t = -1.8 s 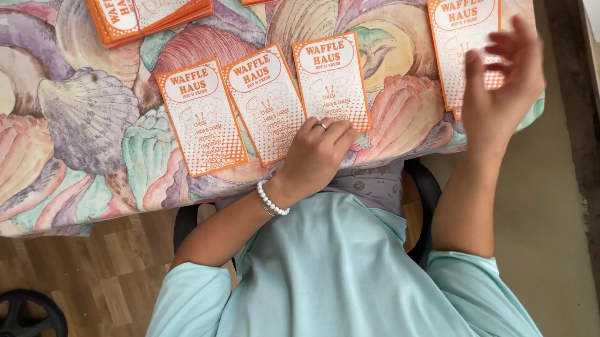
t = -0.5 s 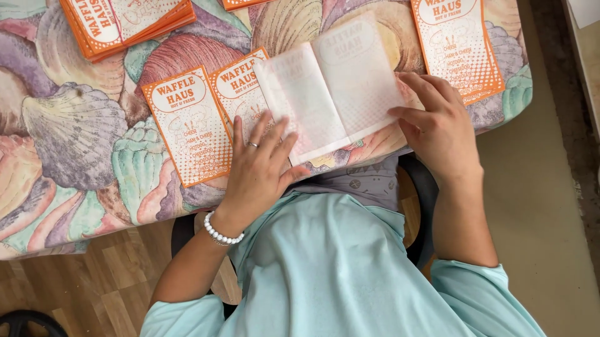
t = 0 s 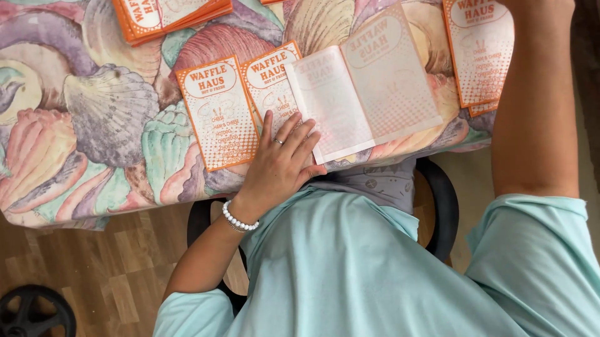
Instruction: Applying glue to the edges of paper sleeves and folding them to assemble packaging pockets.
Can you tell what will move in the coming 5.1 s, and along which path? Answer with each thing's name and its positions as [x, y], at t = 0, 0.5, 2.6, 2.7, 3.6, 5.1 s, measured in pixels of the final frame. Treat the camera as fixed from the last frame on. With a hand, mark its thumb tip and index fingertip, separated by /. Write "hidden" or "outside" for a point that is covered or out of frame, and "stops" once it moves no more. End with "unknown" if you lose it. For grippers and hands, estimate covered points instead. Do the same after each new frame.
orange and white Waffle Haus paper sleeve: [361, 92] [356, 92] [374, 92] [374, 86] [369, 91] [373, 95]
white glue bottle with red tip: hidden hidden hidden hidden [386, 136] [472, 110]
left hand: [332, 172]/[322, 132] [376, 139]/[379, 118] [337, 185]/[338, 146] [336, 183]/[340, 147] [333, 185]/[338, 154] [331, 184]/[334, 158]

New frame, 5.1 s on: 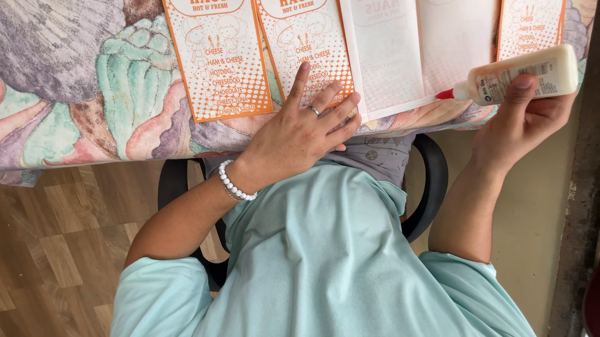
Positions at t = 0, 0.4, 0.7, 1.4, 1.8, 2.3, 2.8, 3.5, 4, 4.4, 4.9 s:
orange and white Waffle Haus paper sleeve: [420, 42] [418, 40] [418, 37] [417, 37] [417, 37] [416, 37] [411, 34] [402, 26] [393, 59] [388, 40] [386, 35]
white glue bottle with red tip: [516, 79] [545, 71] [559, 68] [554, 68] [555, 66] [486, 93] [411, 90] [387, 52] [365, 5] outside outside
left hand: [346, 146]/[356, 116] [345, 147]/[356, 116] [346, 149]/[356, 116] [345, 151]/[356, 114] [345, 152]/[355, 115] [345, 153]/[354, 113] [345, 148]/[357, 111] [344, 147]/[352, 112] [349, 149]/[349, 110] stops
right hand: [530, 78]/[532, 80] [568, 67]/[558, 103] [592, 65]/[573, 105] [580, 67]/[568, 111] [580, 61]/[565, 108] [505, 98]/[522, 89] [428, 92]/[443, 91] [424, 57]/[443, 43] outside outside outside

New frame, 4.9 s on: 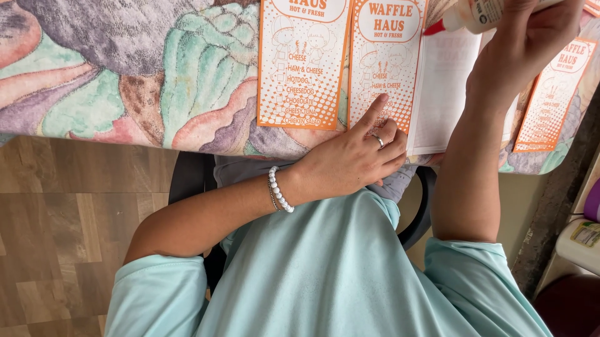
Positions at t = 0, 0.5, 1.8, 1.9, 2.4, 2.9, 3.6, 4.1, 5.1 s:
orange and white Waffle Haus paper sleeve: [452, 90] [509, 96] outside outside [538, 185] [535, 166] [550, 170] [524, 187] [546, 177]
white glue bottle with red tip: [492, 9] outside outside stops
left hand: [388, 175]/[395, 146] [417, 153]/[416, 134] [537, 123]/[557, 150] [545, 139]/[568, 167] [515, 174]/[571, 158] [486, 148]/[482, 141] [516, 149]/[514, 139] [498, 163]/[502, 158] [516, 149]/[519, 143]
right hand: outside/[529, 11] outside outside outside [522, 157]/[579, 99] [591, 237]/outside [545, 163]/outside [547, 161]/outside [530, 143]/outside

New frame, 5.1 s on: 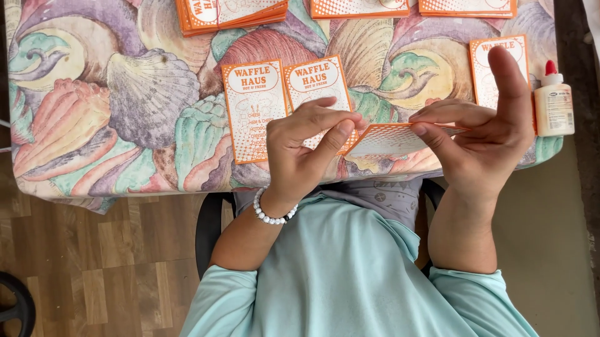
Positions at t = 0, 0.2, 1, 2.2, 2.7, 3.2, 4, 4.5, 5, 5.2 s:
orange and white Waffle Haus paper sleeve: [394, 139] [391, 144] [399, 137] [404, 140] [388, 134] [375, 119] [373, 124] [370, 137] [375, 138] [377, 139]
left hand: [354, 125]/[362, 121] [397, 152]/[391, 119] [332, 124]/[331, 115] [348, 117]/[345, 113] [364, 126]/[370, 121] [313, 99]/[312, 98] [305, 103]/[304, 103] [319, 114]/[317, 112] [327, 114]/[324, 112] [328, 115]/[325, 114]
right hand: [411, 124]/[493, 57] [397, 131]/[474, 65] [435, 136]/[495, 98] [497, 123]/[565, 94] [382, 124]/[392, 113] [540, 86]/[528, 71] [530, 87]/[515, 77] [417, 103]/[469, 59] [426, 100]/[469, 63] [428, 101]/[465, 65]

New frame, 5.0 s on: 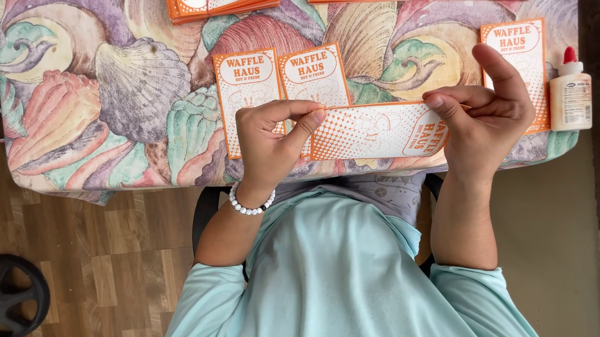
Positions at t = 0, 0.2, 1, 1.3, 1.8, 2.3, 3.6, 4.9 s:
orange and white Waffle Haus paper sleeve: [378, 131] [379, 132] [375, 132] [340, 117] [370, 141] [397, 209] [508, 78] [508, 78]
orange and white Waffle Haus paper sleeve: [317, 92] [317, 92] [317, 92] [317, 92] [317, 92] [317, 92] [313, 97] [395, 100]
white glue bottle with red tip: [571, 98] [571, 98] [571, 98] [571, 98] [571, 98] [571, 98] [568, 92] [443, 118]
left hand: [321, 110]/[319, 108] [323, 111]/[320, 109] [333, 107]/[332, 109] [265, 91]/[262, 92] [299, 104]/[294, 96] [358, 141]/[362, 134] [345, 144]/[341, 135] [372, 122]/[366, 128]
right hand: [430, 93]/[480, 52] [432, 94]/[475, 55] [432, 109]/[425, 113] outside/[594, 105] [533, 131]/[522, 134] [452, 151]/[444, 152] [562, 94]/[577, 83] [422, 136]/[442, 116]

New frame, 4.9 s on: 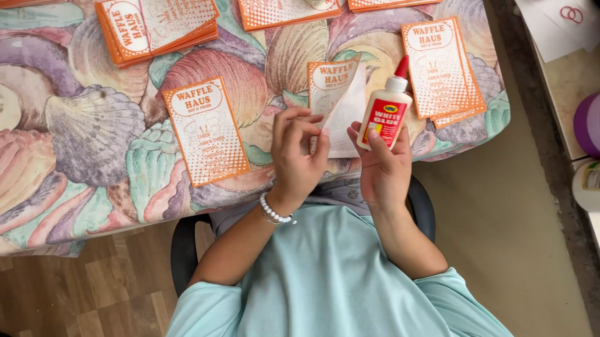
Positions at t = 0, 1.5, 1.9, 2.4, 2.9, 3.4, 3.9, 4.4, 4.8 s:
orange and white Waffle Haus paper sleeve: [337, 105] [332, 95] [330, 94] [330, 94] [332, 95] [332, 94] [333, 97] [340, 101] [341, 101]
white glue bottle with red tip: [385, 114] [436, 95] [327, 128] [329, 133] [332, 133] [345, 129] [385, 120] [414, 111] [447, 101]
left hand: [320, 129]/[314, 135] [312, 183]/[302, 150] [307, 190]/[304, 158] [303, 191]/[304, 155] stops
right hand: [371, 134]/[387, 113] [460, 94]/[484, 74] [337, 126]/[351, 112] [325, 139]/[351, 116] [330, 137]/[357, 116] [345, 133]/[375, 104] [383, 120]/[407, 103] [411, 112]/[444, 90] [444, 97]/[470, 86]

